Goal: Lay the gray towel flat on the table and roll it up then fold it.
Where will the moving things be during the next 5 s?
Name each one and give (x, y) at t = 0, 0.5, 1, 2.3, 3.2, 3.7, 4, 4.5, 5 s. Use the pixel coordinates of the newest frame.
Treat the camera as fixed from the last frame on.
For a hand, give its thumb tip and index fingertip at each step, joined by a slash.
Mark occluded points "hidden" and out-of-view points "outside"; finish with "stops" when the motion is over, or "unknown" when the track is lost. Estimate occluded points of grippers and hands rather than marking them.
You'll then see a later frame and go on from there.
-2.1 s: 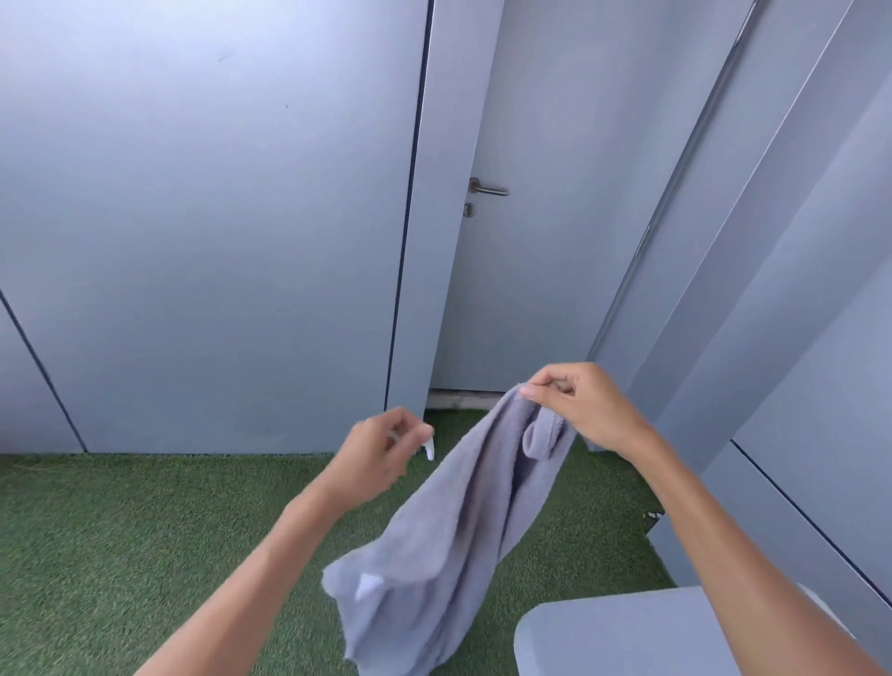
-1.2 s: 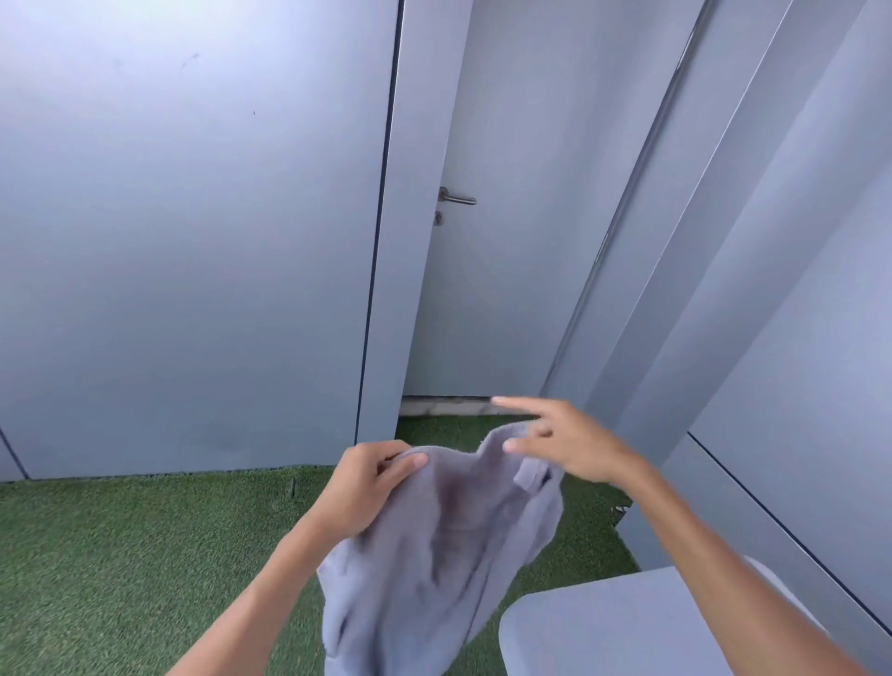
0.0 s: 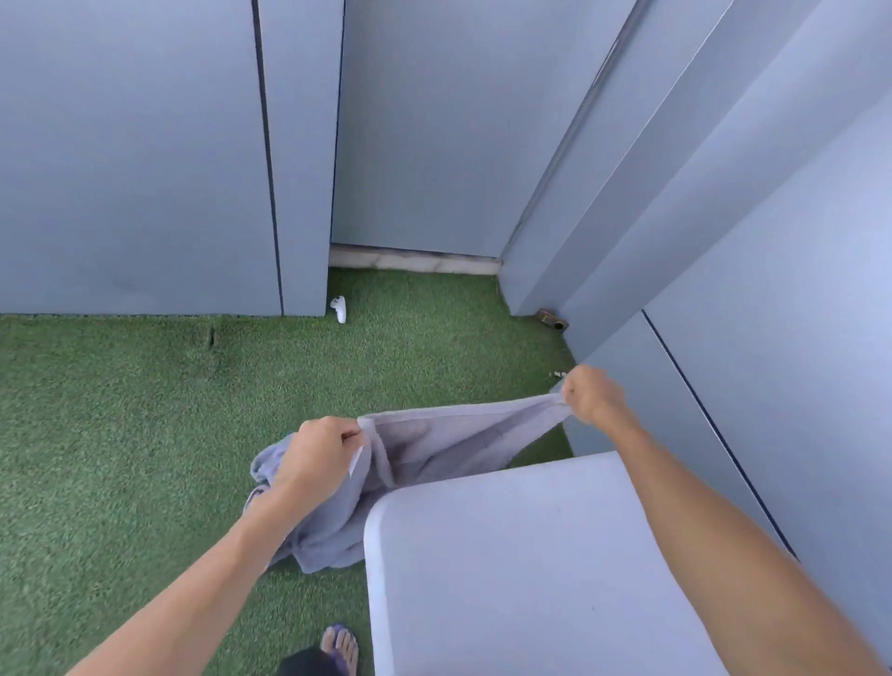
gray towel: (379, 470) (454, 456) (499, 493) outside outside outside outside outside outside
left hand: (351, 435)/(343, 459) (389, 499)/(392, 498) (385, 579)/(390, 584) outside unknown
right hand: (581, 397)/(570, 400) (689, 466)/(684, 472) (719, 516)/(713, 513) outside outside outside outside outside outside

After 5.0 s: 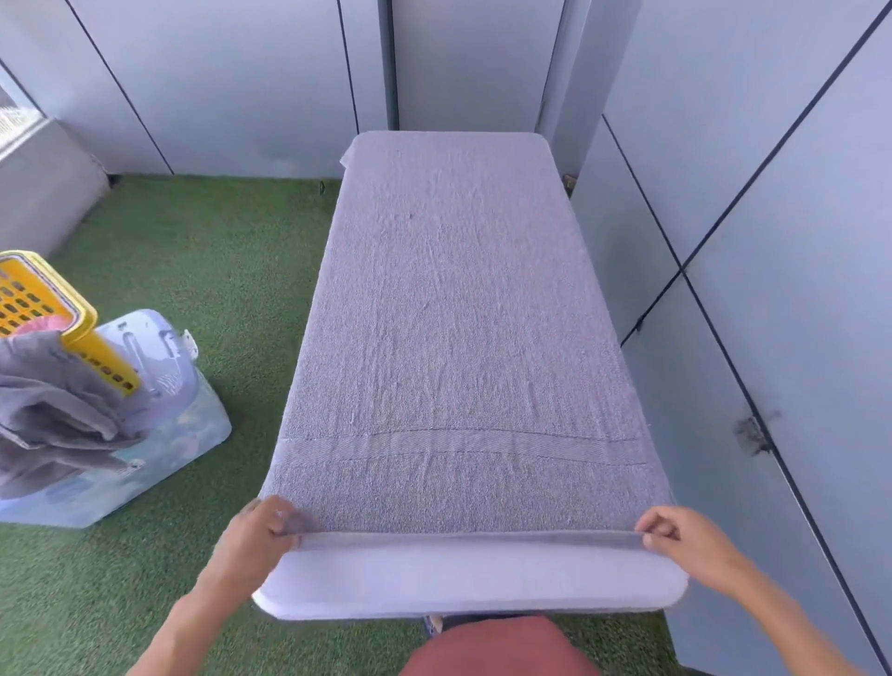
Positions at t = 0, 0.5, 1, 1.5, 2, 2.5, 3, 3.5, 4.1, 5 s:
left hand: (294, 543)/(295, 525) (254, 595)/(295, 542) (270, 547)/(289, 546) (265, 585)/(287, 544) (262, 546)/(282, 534) (258, 585)/(285, 540) (266, 529)/(283, 528) (258, 568)/(286, 522) (272, 509)/(279, 504) (266, 503)/(280, 503)
right hand: (648, 546)/(644, 544) (644, 565)/(641, 541) (663, 556)/(654, 559) (650, 558)/(643, 544) (669, 550)/(656, 546) (651, 562)/(648, 539) (667, 533)/(649, 529) (650, 554)/(648, 524) (655, 515)/(651, 506) (653, 512)/(646, 502)

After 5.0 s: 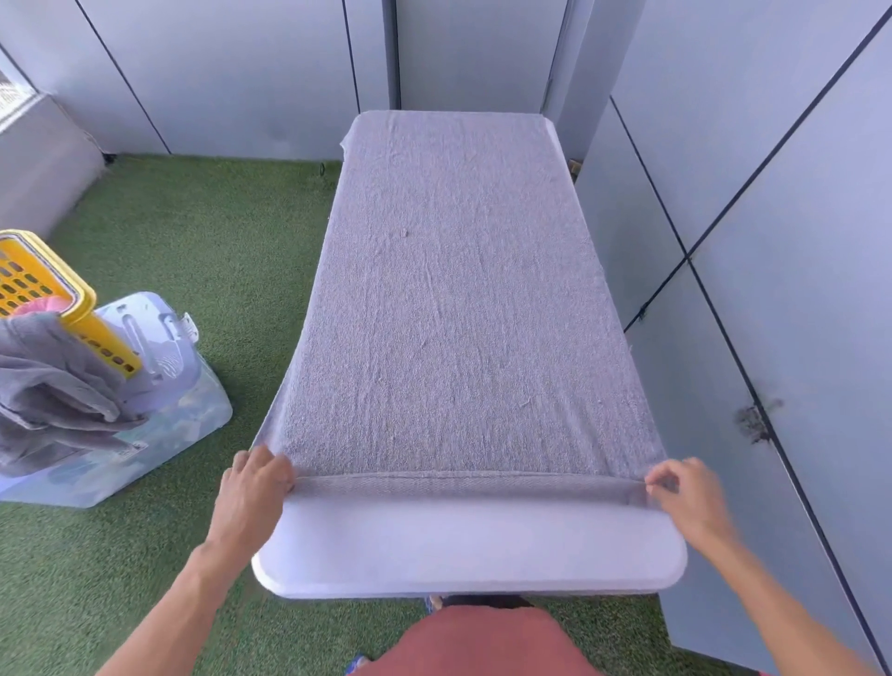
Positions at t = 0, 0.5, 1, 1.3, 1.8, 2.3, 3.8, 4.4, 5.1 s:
left hand: (268, 486)/(282, 486) (272, 489)/(293, 478) (280, 495)/(286, 490) (274, 495)/(295, 474) (279, 477)/(288, 468) (281, 491)/(300, 471) (271, 476)/(286, 468) (279, 477)/(301, 461) (281, 478)/(303, 448)
right hand: (653, 499)/(647, 489) (663, 497)/(641, 482) (655, 501)/(640, 489) (653, 497)/(642, 473) (652, 486)/(649, 470) (644, 492)/(630, 470) (636, 468)/(620, 449) (628, 451)/(616, 448) (625, 433)/(603, 418)

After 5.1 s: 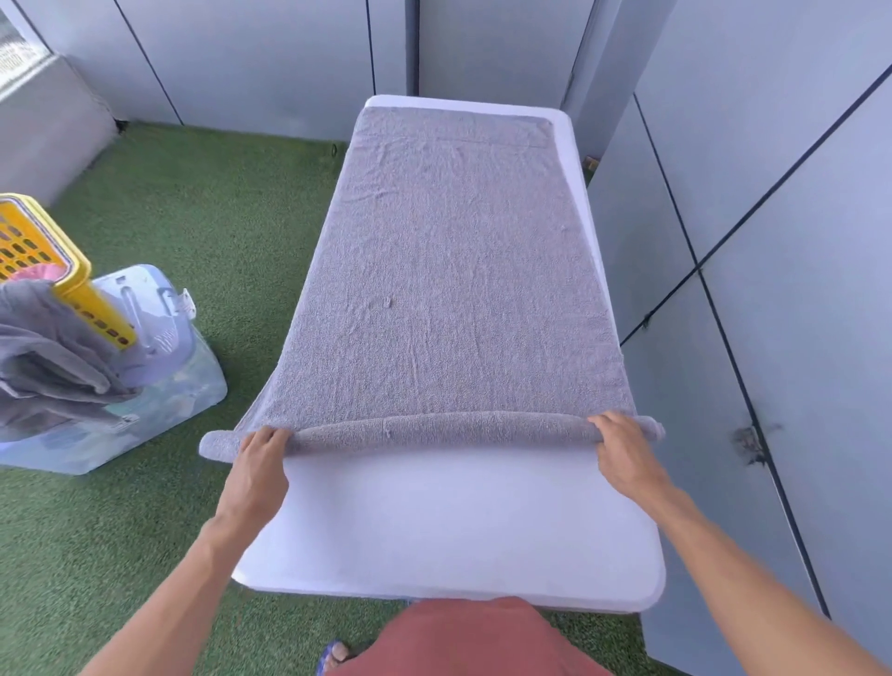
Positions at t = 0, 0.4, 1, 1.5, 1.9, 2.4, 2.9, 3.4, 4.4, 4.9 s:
gray towel: (452, 295) (450, 305) (449, 302) (449, 303) (445, 306) (446, 303) (449, 301) (445, 311) (449, 315) (449, 307)
left hand: (258, 469)/(283, 439) (285, 480)/(293, 461) (259, 461)/(271, 452) (250, 473)/(277, 452) (255, 457)/(267, 449) (260, 466)/(278, 453) (277, 474)/(286, 441) (266, 456)/(279, 448) (286, 437)/(295, 422) (296, 467)/(299, 432)
right hand: (614, 448)/(593, 430) (604, 444)/(593, 428) (606, 436)/(599, 434) (612, 452)/(588, 429) (596, 444)/(589, 431) (604, 435)/(582, 419) (579, 444)/(583, 413) (594, 422)/(583, 427) (602, 408)/(586, 394) (593, 422)/(580, 393)

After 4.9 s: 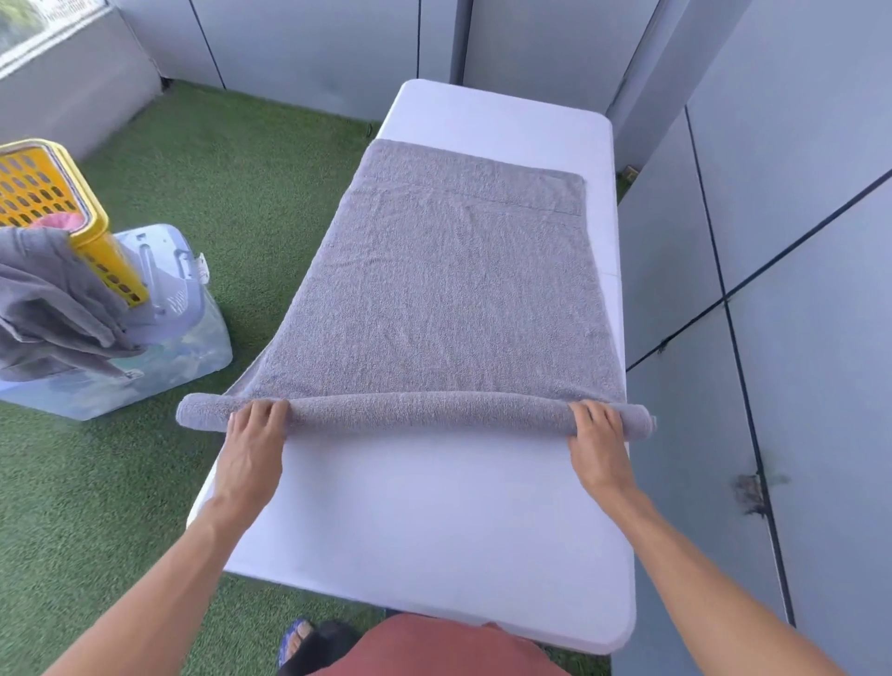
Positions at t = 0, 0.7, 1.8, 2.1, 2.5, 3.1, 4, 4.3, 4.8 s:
gray towel: (449, 309) (446, 312) (440, 315) (437, 337) (437, 330) (428, 331) (446, 307) (462, 301) (475, 304)
left hand: (271, 452)/(279, 418) (266, 451)/(269, 424) (268, 444)/(277, 416) (252, 445)/(269, 438) (298, 444)/(286, 420) (329, 408)/(326, 387) (552, 267)/(550, 245) (580, 267)/(580, 244) (618, 279)/(620, 258)
right hand: (584, 449)/(574, 416) (557, 436)/(571, 410) (566, 437)/(560, 404) (573, 440)/(557, 438) (543, 444)/(557, 415) (519, 424)/(541, 394) (537, 311)/(552, 293) (558, 311)/(576, 290) (592, 313)/(616, 296)

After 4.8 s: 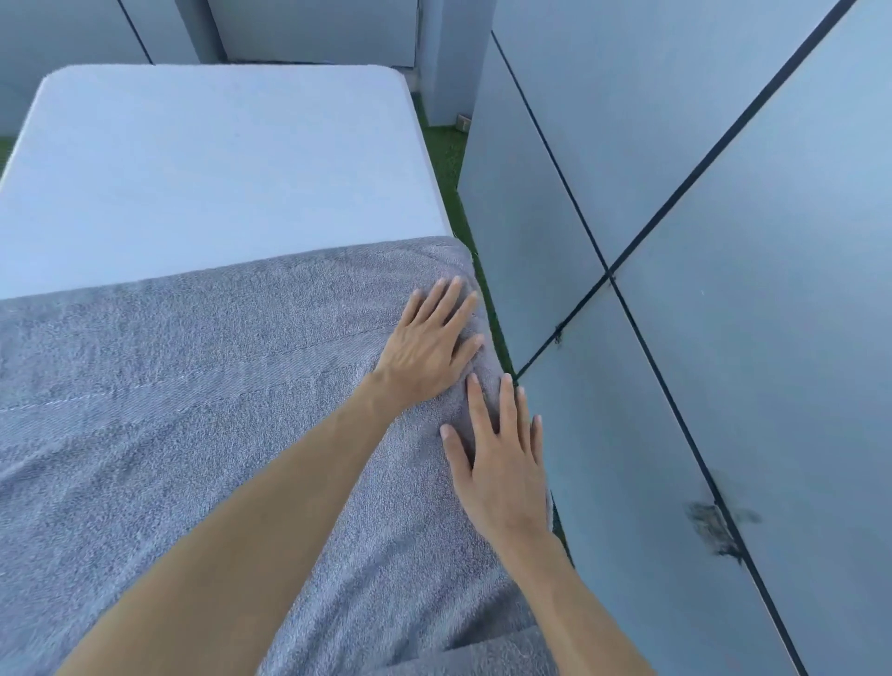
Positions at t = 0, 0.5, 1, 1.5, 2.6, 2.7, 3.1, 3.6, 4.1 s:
gray towel: (251, 481) (150, 625) (150, 635) (166, 632) (179, 630) (170, 633) (192, 602) (167, 662) (191, 606)
left hand: (475, 338)/(468, 298) outside/(87, 660) outside outside outside outside outside outside outside
right hand: (450, 425)/(479, 376) outside/(456, 593) outside outside outside outside outside outside outside

